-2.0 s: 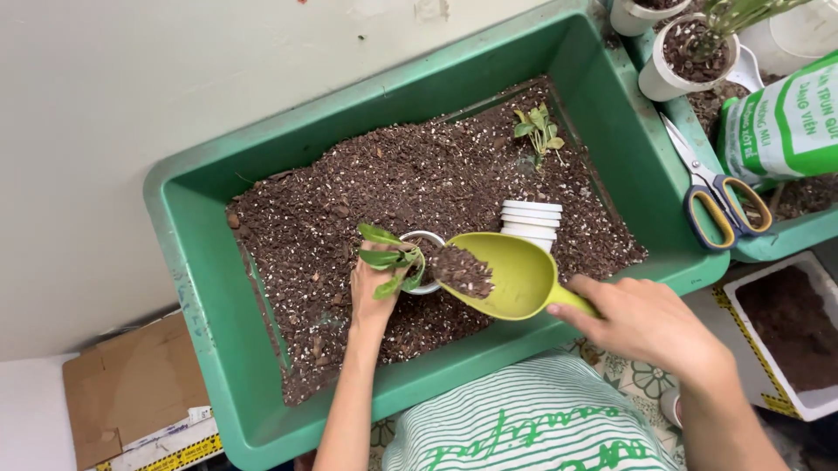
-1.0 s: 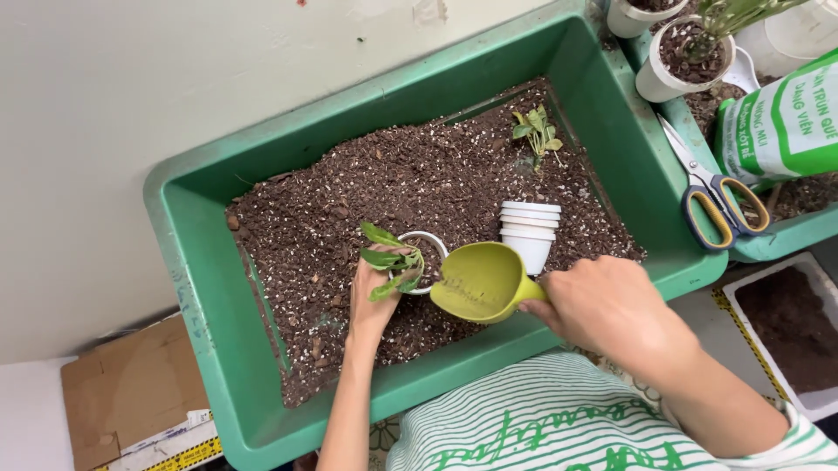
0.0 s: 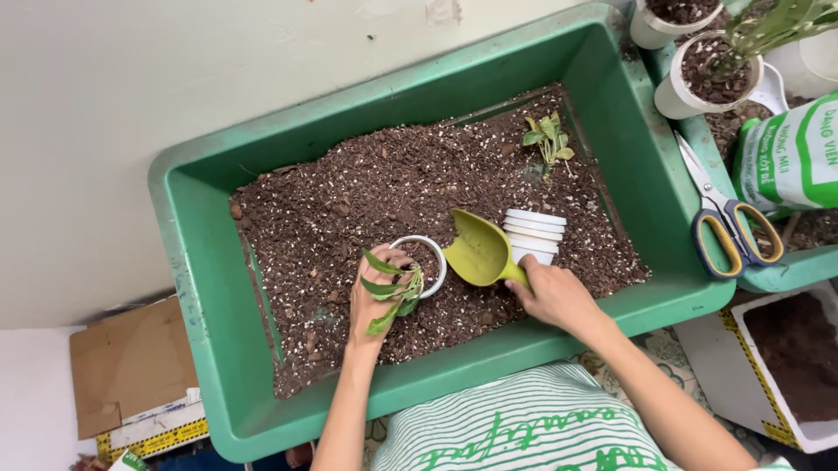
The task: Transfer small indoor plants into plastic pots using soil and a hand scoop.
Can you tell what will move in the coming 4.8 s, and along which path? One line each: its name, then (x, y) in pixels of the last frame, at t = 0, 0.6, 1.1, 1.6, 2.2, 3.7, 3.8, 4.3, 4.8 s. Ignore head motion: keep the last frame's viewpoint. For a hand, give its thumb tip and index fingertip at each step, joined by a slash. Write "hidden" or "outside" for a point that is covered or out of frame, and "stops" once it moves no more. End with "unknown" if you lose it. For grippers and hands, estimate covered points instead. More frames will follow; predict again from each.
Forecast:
lime green hand scoop: (483, 251) (516, 260) (478, 259) (464, 202) (482, 225) (481, 233) (476, 229) (517, 180) (494, 182)
white pot with green seedling: (415, 267) (412, 271) (410, 272) (410, 272) (404, 263) stops
left hand: (410, 276)/(406, 260) (409, 282)/(393, 259) (400, 284)/(391, 265) (442, 308)/(374, 255) (430, 294)/(375, 249) (415, 298)/(385, 240) (413, 300)/(380, 244) (424, 299)/(375, 247) (423, 292)/(375, 240)
right hand: (510, 283)/(528, 271) (567, 276)/(573, 253) (528, 265)/(542, 247) (501, 235)/(521, 218) (505, 267)/(515, 237) (500, 272)/(515, 238) (491, 269)/(508, 237) (537, 212)/(549, 179) (524, 198)/(523, 177)

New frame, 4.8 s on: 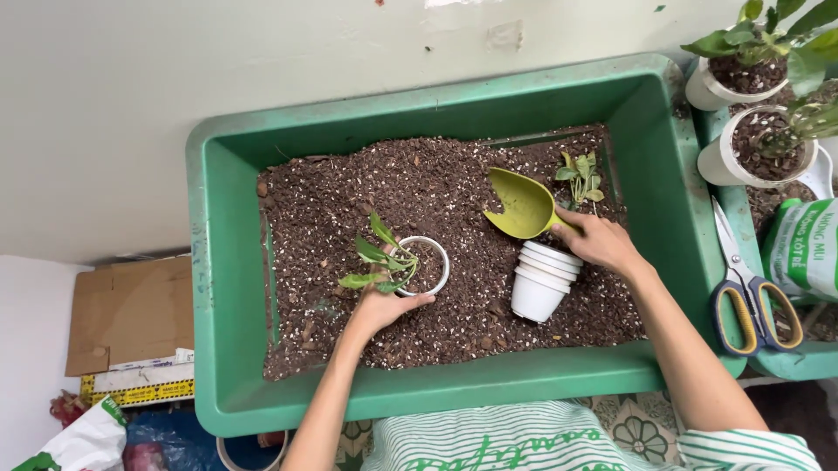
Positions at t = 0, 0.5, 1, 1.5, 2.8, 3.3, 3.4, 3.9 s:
lime green hand scoop: (525, 205) (541, 208) (492, 257) (462, 268) (540, 199) (517, 204) (517, 204) (502, 227)
left hand: (434, 302)/(396, 240) (422, 279)/(403, 251) (417, 274)/(405, 258) (418, 294)/(398, 265) (439, 295)/(394, 248) (433, 299)/(395, 250) (427, 291)/(392, 257) (437, 301)/(394, 254)
right hand: (553, 228)/(556, 206) (591, 234)/(589, 221) (541, 260)/(549, 244) (513, 271)/(524, 262) (575, 219)/(579, 197) (551, 222)/(554, 203) (553, 224)/(555, 208) (562, 238)/(559, 217)

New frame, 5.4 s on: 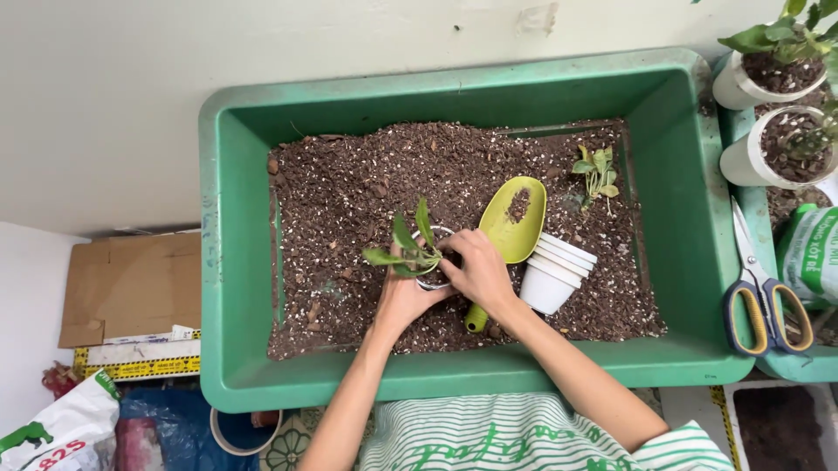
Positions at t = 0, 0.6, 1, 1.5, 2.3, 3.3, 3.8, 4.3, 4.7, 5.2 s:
white pot with green seedling: (432, 258) (431, 257) (429, 254) (443, 231) (480, 230) (486, 228) (486, 226) (492, 223) (496, 225) (502, 235)
left hand: (455, 289)/(429, 232) (448, 290)/(427, 247) (445, 284)/(416, 233) (461, 275)/(440, 214) (498, 281)/(472, 207) (508, 278)/(479, 208) (510, 280)/(479, 210) (514, 277)/(475, 210) (514, 284)/(478, 213) (518, 295)/(485, 204)
right hand: (443, 262)/(445, 247) (448, 267)/(445, 248) (445, 264)/(440, 238) (482, 246)/(471, 226) (497, 223)/(504, 199) (508, 212)/(512, 192) (513, 216)/(511, 190) (520, 266)/(510, 239) (539, 263)/(521, 233) (550, 226)/(520, 194)

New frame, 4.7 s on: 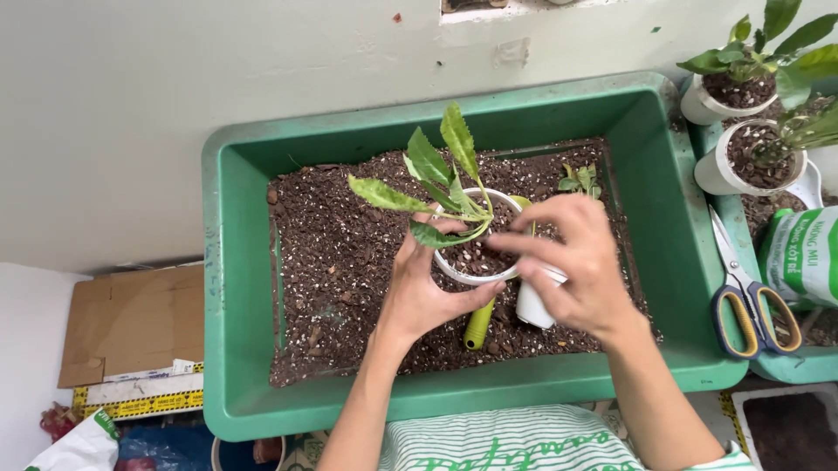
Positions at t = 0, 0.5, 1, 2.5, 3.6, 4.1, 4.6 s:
white pot with green seedling: (478, 237) (484, 245) (494, 258) (493, 266) (501, 268) (502, 261) (500, 260)
left hand: (499, 291)/(461, 227) (503, 300)/(467, 218) (508, 314)/(473, 220) (491, 326)/(446, 220) (506, 323)/(463, 234) (505, 322)/(473, 223) (507, 323)/(473, 217)
right hand: (518, 267)/(500, 241) (524, 233)/(497, 206) (522, 242)/(517, 216) (537, 250)/(526, 231) (535, 257)/(523, 240) (552, 270)/(545, 256) (541, 268)/(529, 225)

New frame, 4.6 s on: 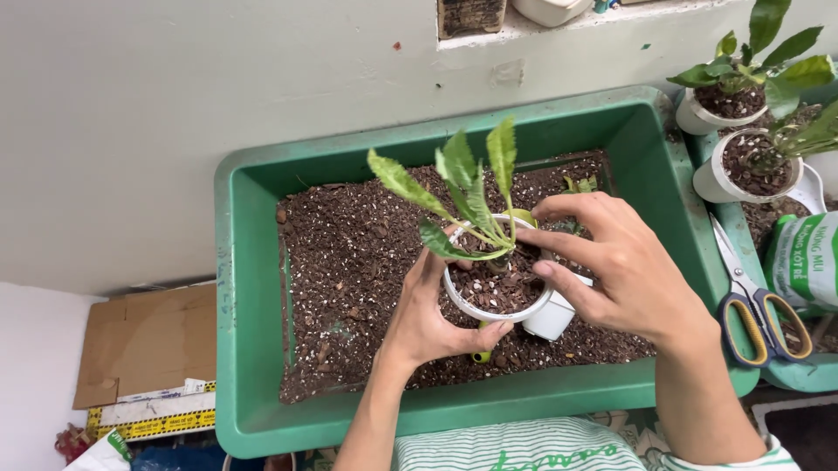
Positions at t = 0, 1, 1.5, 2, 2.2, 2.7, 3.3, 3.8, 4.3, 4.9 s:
white pot with green seedling: (498, 268) (498, 253) (500, 257) (498, 255) (498, 255) (520, 268) (626, 307) (746, 263) (778, 251) (779, 251)
blue and yellow scissors: (750, 300) (750, 300) (750, 300) (750, 300) (750, 300) (750, 300) (750, 300) (772, 343) (791, 338) (791, 337)
left hand: (506, 329)/(470, 228) (523, 311)/(498, 245) (521, 318)/(503, 253) (520, 308)/(473, 227) (516, 313)/(460, 226) (530, 326)/(490, 242) (624, 357)/(610, 274) (749, 304)/(736, 211) (781, 293)/(761, 202) (766, 296)/(760, 199)
right hand: (537, 275)/(524, 233) (523, 276)/(518, 229) (519, 268)/(518, 233) (513, 306)/(506, 273) (522, 308)/(520, 279) (554, 306)/(555, 270) (700, 319)/(782, 274) (738, 366)/(815, 334) (758, 348)/(835, 335) (773, 331)/(822, 326)

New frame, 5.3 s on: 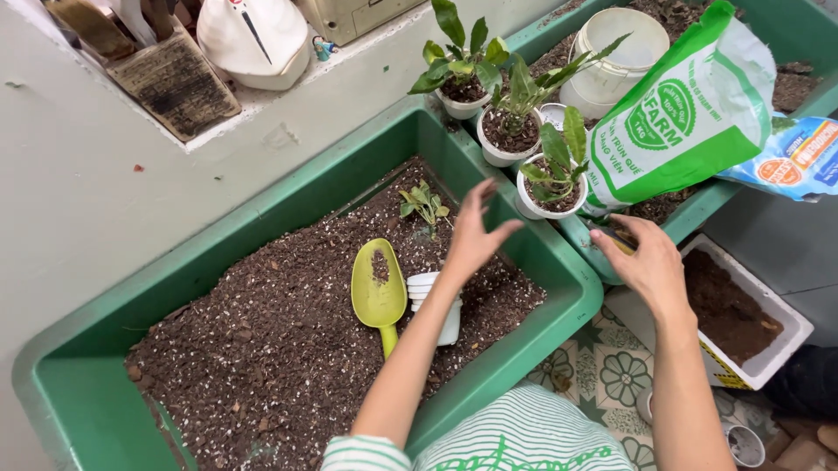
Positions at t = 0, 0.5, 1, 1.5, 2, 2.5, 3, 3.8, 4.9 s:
stack of white plastic pots: (432, 304) (432, 304) (446, 310) (466, 295) (388, 343) stops
empty white plastic pot: hidden hidden hidden (466, 266) (348, 318) (320, 362) (288, 374) stops
seedling with yellowing leaves: (424, 205) (424, 205) (424, 205) (424, 205) (424, 205) (422, 203) (360, 229) (330, 265) (335, 271)
left hand: (523, 224)/(489, 176) (385, 293)/(381, 285) (433, 321)/(419, 304) (490, 302)/(441, 266) (392, 338)/(326, 309) (355, 373)/(292, 347) (360, 355)/(293, 330) (341, 335)/(336, 321) (340, 337)/(325, 330)
right hand: (592, 237)/(615, 218) (472, 265)/(470, 255) (458, 285)/(453, 276) (479, 259)/(478, 251) (390, 319)/(377, 308) (424, 231)/(444, 224) (369, 272)/(373, 266) (343, 310)/(345, 301) (346, 315)/(346, 309)

